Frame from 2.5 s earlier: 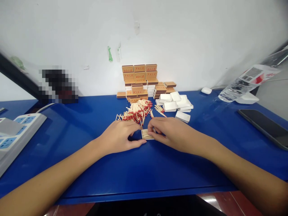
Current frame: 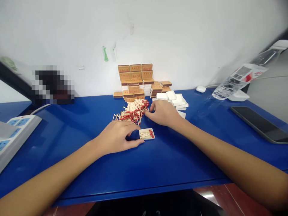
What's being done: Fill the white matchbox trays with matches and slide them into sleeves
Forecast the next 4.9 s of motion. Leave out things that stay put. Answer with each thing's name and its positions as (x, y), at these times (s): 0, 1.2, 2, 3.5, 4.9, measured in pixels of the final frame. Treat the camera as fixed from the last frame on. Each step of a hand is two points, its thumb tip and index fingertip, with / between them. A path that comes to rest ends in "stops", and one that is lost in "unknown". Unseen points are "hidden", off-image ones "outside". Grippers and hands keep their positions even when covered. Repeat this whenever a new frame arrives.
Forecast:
right hand: (146, 111)/(152, 115) (153, 124)/(156, 126) (150, 132)/(152, 134) (149, 134)/(152, 136) (150, 129)/(152, 131)

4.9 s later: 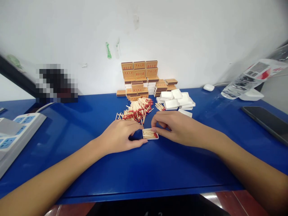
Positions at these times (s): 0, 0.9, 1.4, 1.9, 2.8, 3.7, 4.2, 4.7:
red-tipped match: hidden hidden (156, 111) (156, 111) (155, 111) (149, 122) hidden hidden
right hand: (155, 129)/(156, 131) (163, 111)/(164, 110) (161, 114)/(164, 114) (163, 116)/(166, 119) (155, 110)/(160, 111) (153, 122)/(157, 125) (150, 130)/(153, 134) (150, 132)/(152, 134)

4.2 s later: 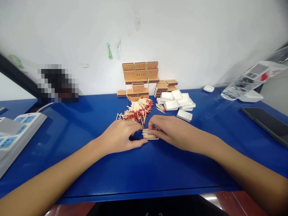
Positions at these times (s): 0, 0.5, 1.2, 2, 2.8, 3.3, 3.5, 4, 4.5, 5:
left hand: (146, 140)/(143, 134) (146, 140)/(143, 134) (146, 141)/(145, 132) (151, 150)/(138, 137) (148, 143)/(145, 140) (151, 147)/(145, 132) (148, 141)/(144, 129) (147, 140)/(147, 130) stops
right hand: (151, 131)/(154, 134) (150, 132)/(152, 135) (156, 121)/(155, 123) (157, 121)/(159, 123) (153, 130)/(154, 135) (153, 135)/(158, 144) (163, 113)/(164, 116) (163, 111)/(163, 114) (162, 112)/(164, 115) (163, 114)/(165, 117)

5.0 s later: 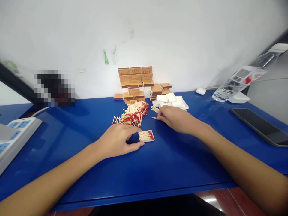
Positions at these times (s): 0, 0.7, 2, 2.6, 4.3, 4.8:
white matchbox tray: (146, 136) (145, 137) (146, 136) (146, 135) (151, 126) (151, 125)
left hand: (142, 142)/(143, 133) (142, 143)/(141, 135) (142, 143)/(142, 133) (142, 142)/(141, 134) (170, 83)/(166, 78) (167, 86)/(167, 81)
right hand: (158, 117)/(160, 119) (147, 132)/(149, 134) (158, 118)/(160, 120) (152, 125)/(152, 127) (155, 132)/(157, 126) (155, 132)/(157, 126)

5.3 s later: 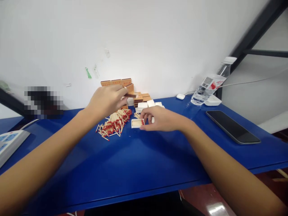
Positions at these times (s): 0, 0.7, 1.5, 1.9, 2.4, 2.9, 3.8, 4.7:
white matchbox tray: (138, 123) (126, 124) (124, 123) (125, 122) (123, 121) (122, 119) (122, 120) (124, 126)
orange matchbox sleeve: (130, 95) (113, 122) (111, 122) (111, 124) (111, 123) (111, 121) (112, 122) (113, 126)
left hand: (126, 98)/(129, 96) (105, 130)/(112, 125) (108, 125)/(108, 114) (109, 131)/(111, 117) (107, 127)/(111, 115) (106, 125)/(110, 113) (108, 124)/(113, 116) (111, 126)/(116, 123)
right hand: (142, 129)/(142, 123) (130, 130)/(129, 122) (127, 128)/(125, 119) (127, 127)/(125, 117) (125, 126)/(124, 116) (122, 123)/(125, 114) (123, 122)/(124, 113) (138, 119)/(140, 121)

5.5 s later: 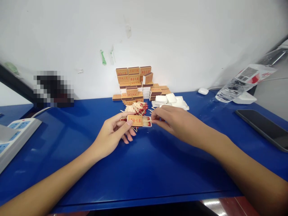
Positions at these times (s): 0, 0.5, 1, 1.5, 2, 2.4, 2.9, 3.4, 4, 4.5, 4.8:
orange matchbox sleeve: (135, 121) (134, 119) (132, 117) (133, 117) (133, 118) (134, 120) (133, 118) (137, 120) (117, 99) (115, 101) (116, 98)
left hand: (134, 121)/(136, 114) (132, 118)/(135, 113) (130, 116)/(134, 113) (130, 117)/(134, 113) (131, 117)/(134, 114) (132, 118)/(135, 114) (131, 118)/(134, 114) (134, 120)/(138, 114) (116, 103)/(118, 97) (115, 105)/(112, 101) (118, 102)/(114, 99)
right hand: (154, 121)/(155, 124) (150, 118)/(151, 120) (150, 117)/(151, 115) (149, 118)/(149, 117) (150, 117)/(150, 120) (151, 118)/(151, 121) (150, 120)/(149, 121) (142, 126)/(140, 116) (139, 134)/(136, 110) (148, 122)/(144, 118) (149, 122)/(145, 121)

